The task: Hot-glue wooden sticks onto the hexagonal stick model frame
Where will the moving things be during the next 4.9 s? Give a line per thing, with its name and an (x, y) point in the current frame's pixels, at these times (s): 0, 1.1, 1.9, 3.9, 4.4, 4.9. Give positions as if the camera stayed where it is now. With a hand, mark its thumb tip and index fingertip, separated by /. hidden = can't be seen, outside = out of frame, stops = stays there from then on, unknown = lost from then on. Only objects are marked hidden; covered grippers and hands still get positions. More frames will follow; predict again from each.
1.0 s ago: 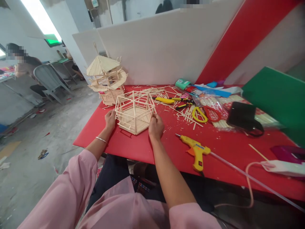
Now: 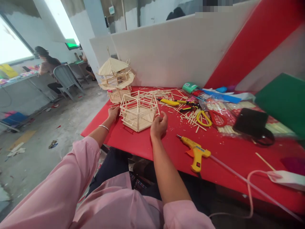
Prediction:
right hand: (160, 117)/(161, 111) (161, 121)/(161, 118) (156, 122)/(158, 119) (149, 125)/(148, 120) unknown

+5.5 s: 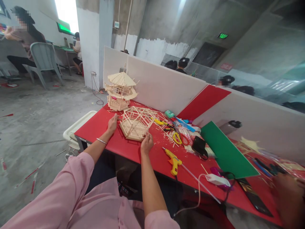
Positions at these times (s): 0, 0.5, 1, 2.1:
left hand: (116, 113)/(120, 117) (116, 114)/(120, 117) (115, 117)/(116, 119) (120, 123)/(116, 129)
right hand: (149, 134)/(146, 132) (147, 134)/(143, 133) (150, 138)/(153, 132) (155, 129)/(154, 128)

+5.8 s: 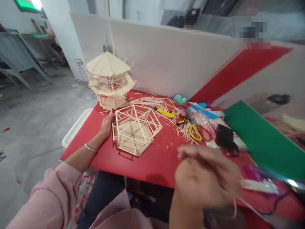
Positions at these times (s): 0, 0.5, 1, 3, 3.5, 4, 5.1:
left hand: (112, 111)/(116, 119) (114, 113)/(120, 118) (114, 113)/(120, 119) (111, 110)/(114, 118) (110, 107)/(117, 114) (109, 108)/(116, 114) (99, 110)/(104, 111)
right hand: (186, 153)/(192, 139) (153, 139)/(157, 131) (151, 139)/(154, 132) (144, 104)/(142, 101) (134, 105)/(131, 103) (144, 104)/(143, 104) (173, 113)/(171, 114)

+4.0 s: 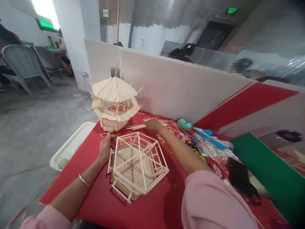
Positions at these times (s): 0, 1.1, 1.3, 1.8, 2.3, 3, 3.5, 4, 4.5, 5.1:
long thin wooden stick: hidden hidden (176, 125) (181, 190) (173, 188) (175, 183) (181, 205) (166, 186) (168, 179) (165, 173)
long thin wooden stick: hidden hidden (186, 132) (186, 195) (177, 191) (170, 187) (174, 196) (162, 209) stops
left hand: (110, 133)/(117, 138) (100, 135)/(104, 135) (103, 150)/(106, 144) (159, 184)/(164, 179) (159, 192)/(159, 187) (152, 205)/(140, 224) (153, 222)/outside (144, 205)/(130, 223) (158, 178)/(142, 181) (155, 176)/(145, 178)
right hand: (147, 126)/(146, 125) (180, 143)/(178, 142) (193, 144)/(189, 145) (197, 200)/(185, 182) (188, 189)/(177, 181) (188, 184)/(179, 173) (181, 193)/(171, 191) (172, 187)/(167, 195) (174, 163)/(171, 169) (172, 160)/(169, 165)

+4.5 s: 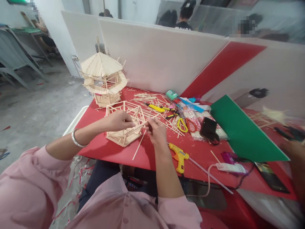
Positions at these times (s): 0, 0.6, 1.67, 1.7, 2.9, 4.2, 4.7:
right hand: (147, 115)/(148, 122) (147, 114)/(148, 121) (151, 116)/(148, 122) (152, 116)/(150, 121) (148, 121)/(143, 120) stops

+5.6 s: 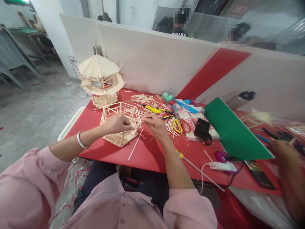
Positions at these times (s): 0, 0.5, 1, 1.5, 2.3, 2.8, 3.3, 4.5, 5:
long thin wooden stick: (139, 125) (139, 125) (143, 122) (155, 135) (157, 132) (160, 129) (149, 131) (153, 133) (154, 134)
black and yellow cutting pliers: (167, 115) (167, 115) (167, 115) (167, 115) (174, 117) (180, 118) (184, 153) (147, 150) (148, 149)
left hand: (132, 127)/(122, 129) (133, 127)/(122, 129) (137, 126)/(132, 130) (153, 135)/(148, 142) (150, 138)/(144, 147) (153, 137)/(150, 146) (142, 138)/(140, 146) stops
right hand: (144, 122)/(140, 120) (144, 121)/(140, 120) (146, 120)/(143, 121) (160, 135)/(155, 132) unknown

